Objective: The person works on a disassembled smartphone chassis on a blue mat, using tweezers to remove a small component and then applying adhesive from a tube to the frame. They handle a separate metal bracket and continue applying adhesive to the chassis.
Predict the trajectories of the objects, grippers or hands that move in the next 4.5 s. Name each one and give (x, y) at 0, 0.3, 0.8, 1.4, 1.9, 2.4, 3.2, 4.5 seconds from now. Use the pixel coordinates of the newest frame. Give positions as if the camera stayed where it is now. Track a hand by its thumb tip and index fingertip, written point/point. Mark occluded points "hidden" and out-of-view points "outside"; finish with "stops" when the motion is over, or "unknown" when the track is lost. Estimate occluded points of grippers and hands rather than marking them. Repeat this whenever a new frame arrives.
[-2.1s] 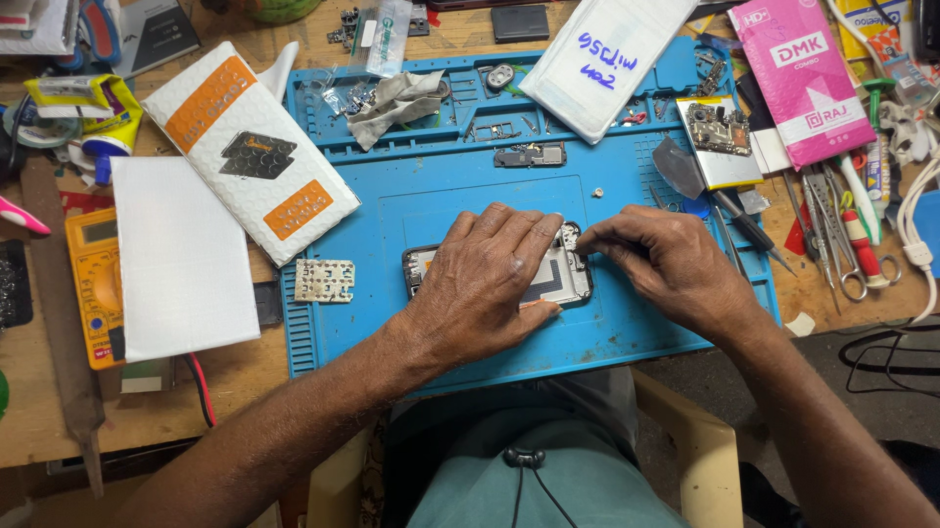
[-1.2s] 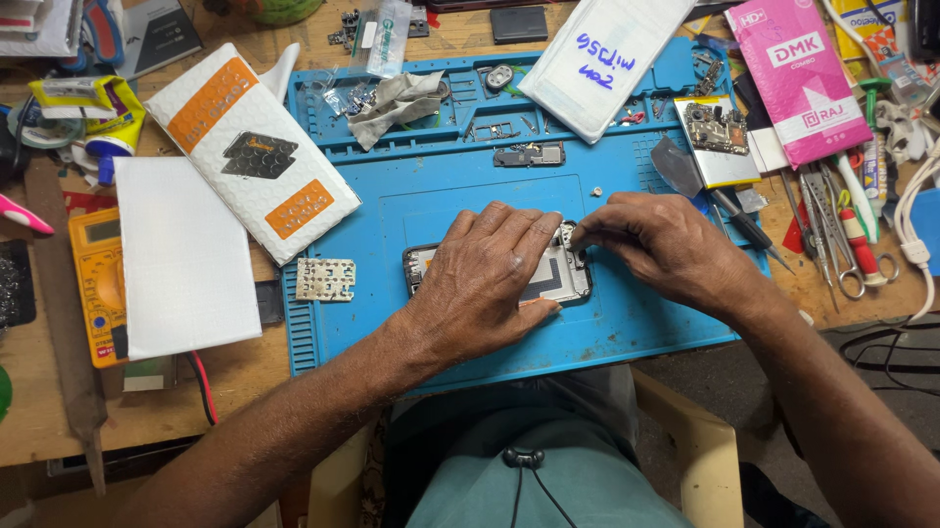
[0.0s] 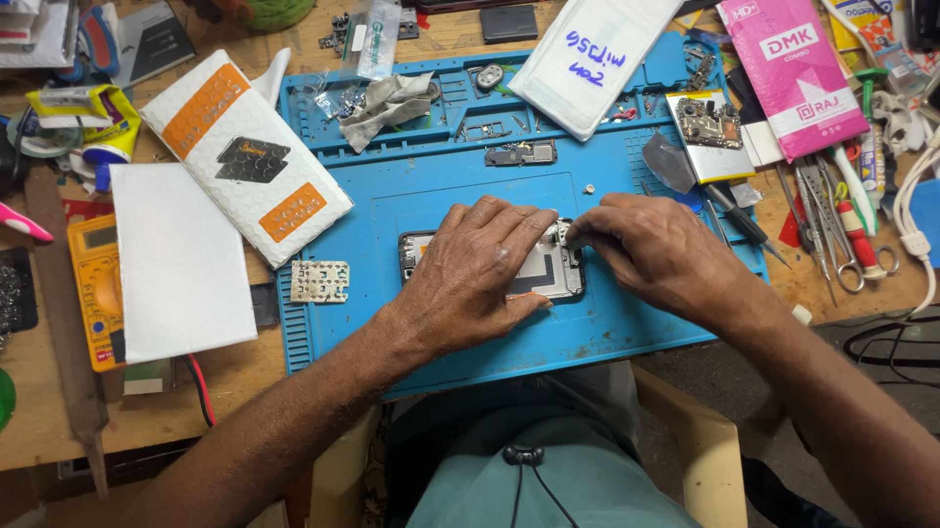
small scalpel blade: (573, 245) (571, 241) (570, 244) (600, 237) (620, 228) (620, 228) hidden hidden
long steel tweezers: hidden hidden hidden hidden hidden (819, 238) (661, 190) (642, 192)
right hand: (589, 245)/(580, 235) (588, 240)/(577, 229) (594, 242)/(576, 238) (627, 241)/(613, 224) (794, 212)/(789, 188) (803, 259)/(813, 241) (649, 202)/(662, 171) (623, 205)/(639, 176)

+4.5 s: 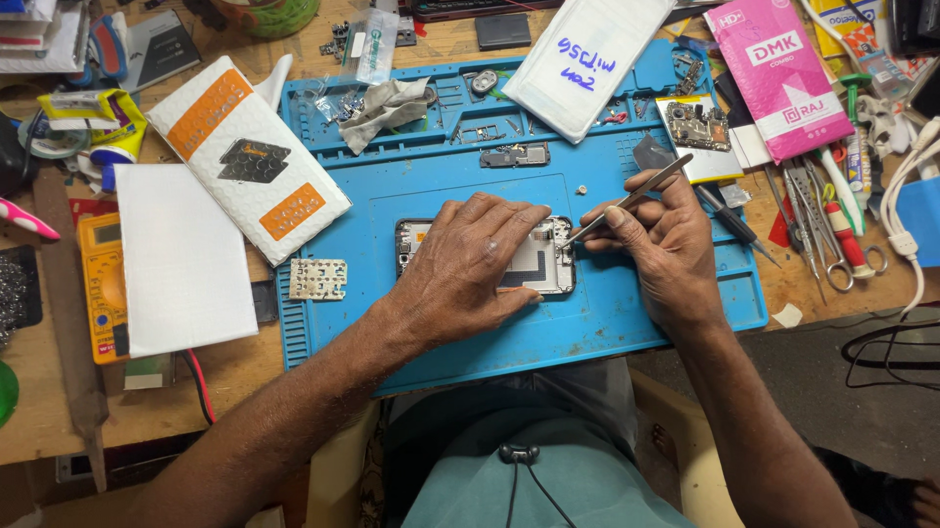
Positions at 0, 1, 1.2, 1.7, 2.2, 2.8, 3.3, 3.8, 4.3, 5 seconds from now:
long steel tweezers: (630, 198) (635, 205) (637, 206) (636, 210) (666, 206) (637, 211) (637, 211) (636, 215) (639, 216) (662, 255)
left hand: (531, 301)/(541, 208) (530, 302)/(538, 210) (532, 303)/(538, 210) (531, 301)/(537, 207) (531, 301)/(538, 210) (531, 303)/(541, 208) (532, 300)/(541, 207) (530, 300)/(540, 206) (533, 300)/(542, 208) (533, 301)/(549, 228)
right hand: (612, 210)/(627, 183) (624, 216)/(638, 187) (625, 217)/(639, 187) (625, 222)/(639, 192) (654, 214)/(677, 183) (618, 225)/(639, 193) (617, 226)/(637, 195) (621, 228)/(639, 198) (625, 229)/(643, 196) (645, 252)/(680, 243)

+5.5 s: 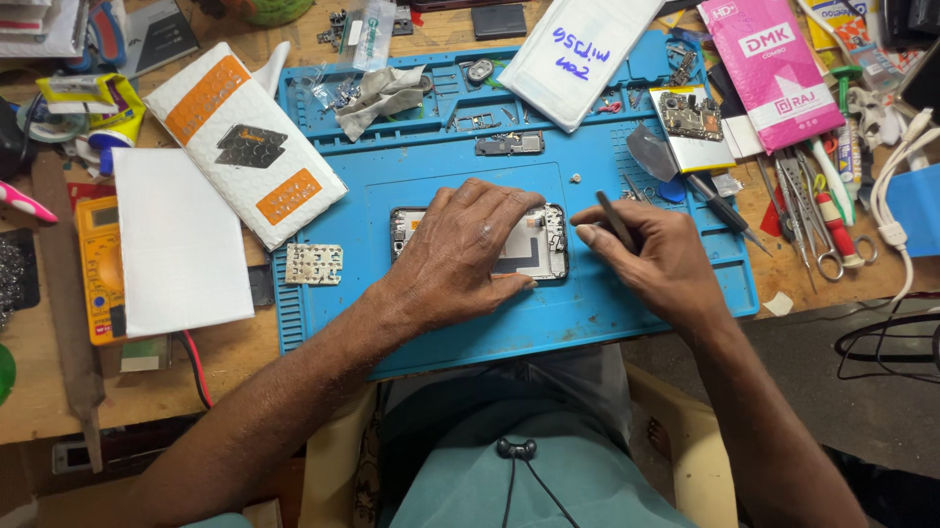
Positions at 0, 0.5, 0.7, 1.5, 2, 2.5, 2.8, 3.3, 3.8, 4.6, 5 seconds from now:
small scalpel blade: (583, 227) (563, 247) (564, 248) (571, 248) (606, 218) stops
long steel tweezers: (623, 230) (605, 240) (608, 245) (613, 243) (686, 223) (636, 210) (632, 207) (629, 208) (634, 210) (647, 219) (640, 220)
left hand: (524, 287)/(539, 201) (524, 288)/(538, 200) (524, 287)/(537, 199) (525, 287)/(538, 200) (523, 286)/(537, 198) (524, 284)/(537, 195) (524, 282)/(539, 195) (524, 284)/(537, 196) (525, 283)/(541, 205) (560, 249)/(559, 238) (557, 251)/(554, 244)
right hand: (584, 234)/(579, 223) (566, 248)/(570, 239) (567, 251)/(572, 240) (579, 252)/(576, 227) (735, 184)/(685, 216) (617, 223)/(635, 198) (609, 223)/(626, 198) (609, 223)/(628, 198) (617, 223)/(638, 196) (620, 231)/(643, 191) (615, 234)/(631, 195)

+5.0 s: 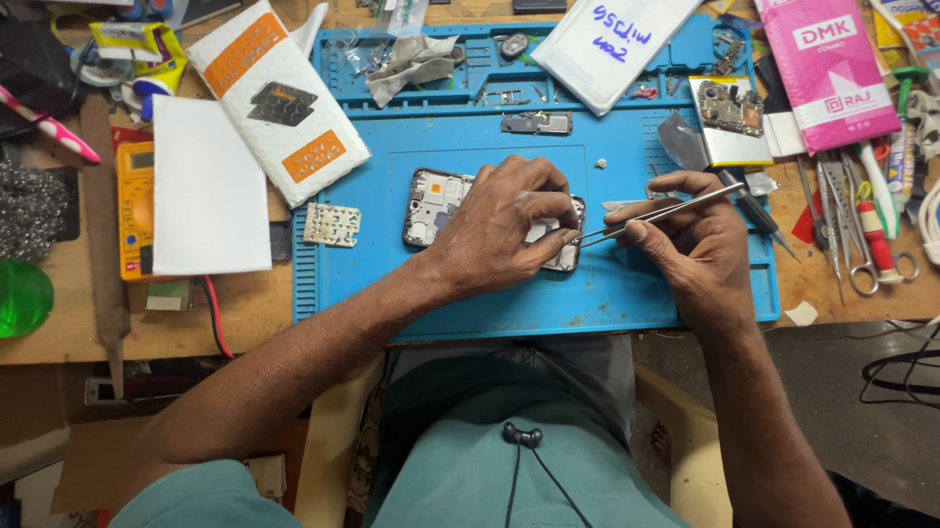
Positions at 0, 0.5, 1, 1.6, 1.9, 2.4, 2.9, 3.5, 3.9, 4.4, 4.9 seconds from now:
long steel tweezers: (662, 214) (652, 205) (644, 196) (642, 201) (642, 205) (666, 215) (673, 232) (664, 232) (664, 229) (661, 227) (696, 247)
right hand: (634, 226)/(655, 187) (629, 217)/(647, 178) (627, 205)/(645, 169) (628, 209)/(643, 176) (627, 216)/(641, 179) (653, 222)/(681, 185) (654, 236)/(689, 218) (643, 237)/(672, 216) (642, 234)/(675, 212) (642, 231)/(673, 211) (673, 247)/(714, 240)

